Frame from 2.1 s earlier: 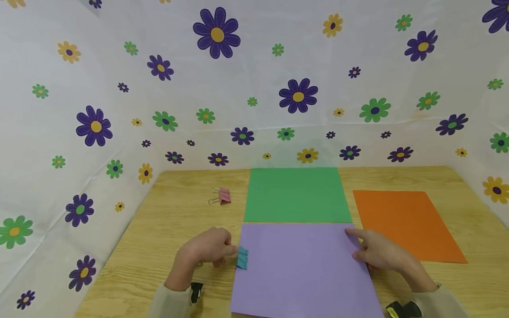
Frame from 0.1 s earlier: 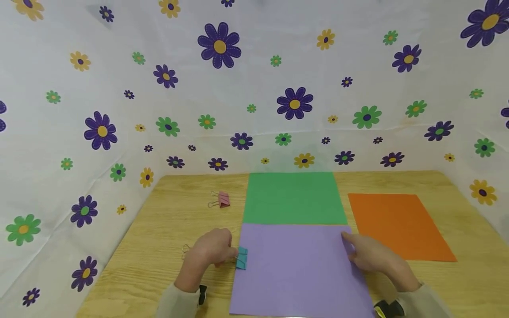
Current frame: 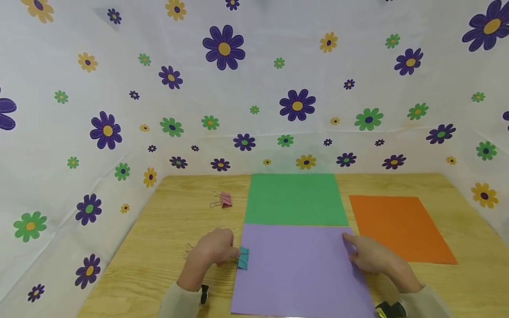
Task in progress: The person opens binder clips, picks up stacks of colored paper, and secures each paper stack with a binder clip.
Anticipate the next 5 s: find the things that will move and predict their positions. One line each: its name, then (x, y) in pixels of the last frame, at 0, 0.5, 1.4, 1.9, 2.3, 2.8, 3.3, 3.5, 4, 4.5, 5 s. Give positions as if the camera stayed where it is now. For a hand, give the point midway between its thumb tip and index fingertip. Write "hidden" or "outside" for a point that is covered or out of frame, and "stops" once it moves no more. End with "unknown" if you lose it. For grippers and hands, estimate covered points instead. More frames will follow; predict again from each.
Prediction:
right hand: (333, 240) (332, 240) (331, 240) (332, 240) (332, 240) (331, 240) (331, 241) (330, 240) (330, 240) (329, 227) (310, 198)

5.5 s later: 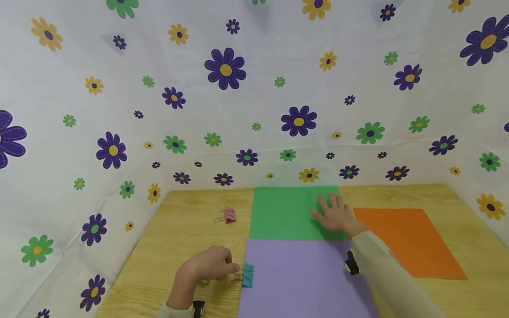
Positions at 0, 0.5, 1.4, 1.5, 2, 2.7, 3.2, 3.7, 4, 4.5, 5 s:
yellow binder clip: (204, 282) (204, 282) (204, 282) (204, 282) (205, 274) (205, 274) (206, 272) (208, 270) (211, 265) stops
left hand: (229, 263) (228, 264) (211, 251) (207, 253) (202, 261) (203, 260) (204, 260) (207, 256) (210, 251) (214, 249) (206, 246)

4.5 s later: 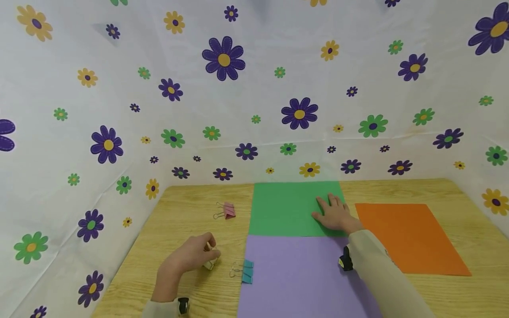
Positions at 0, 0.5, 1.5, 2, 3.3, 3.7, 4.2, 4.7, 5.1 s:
left hand: (213, 245) (205, 242) (201, 248) (201, 248) (201, 248) (201, 248) (201, 245) (200, 241) (198, 241)

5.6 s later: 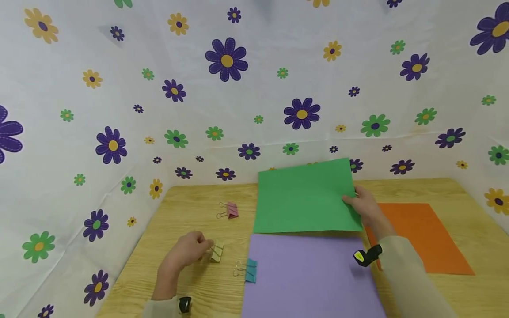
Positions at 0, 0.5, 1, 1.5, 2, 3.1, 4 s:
green paper stack: (307, 199) (309, 199) (310, 205) (314, 203) (319, 199) (325, 189) (327, 190)
yellow binder clip: (216, 252) (216, 252) (215, 252) (217, 252) (219, 251) (221, 252) (228, 244)
left hand: (204, 240) (206, 240) (209, 239) (211, 240) (216, 240) (216, 239) (217, 233)
right hand: (331, 190) (336, 195) (337, 201) (341, 200) (346, 196) (351, 191) (355, 191)

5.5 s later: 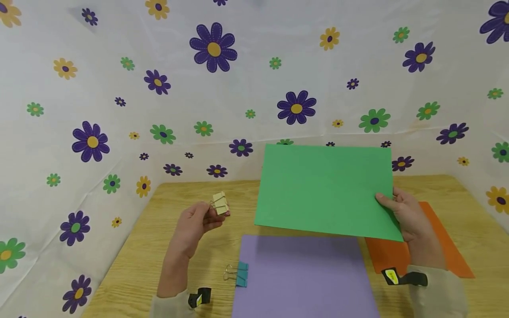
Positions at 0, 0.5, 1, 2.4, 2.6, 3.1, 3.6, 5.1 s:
green paper stack: (328, 189) (328, 189) (327, 193) (327, 197) (326, 197) (325, 204) (324, 206) (320, 210)
yellow binder clip: (220, 203) (224, 201) (225, 202) (232, 203) (233, 204) (239, 210) (242, 214) (246, 215)
left hand: (206, 208) (210, 207) (211, 201) (218, 204) (219, 203) (222, 207) (225, 210) (229, 211)

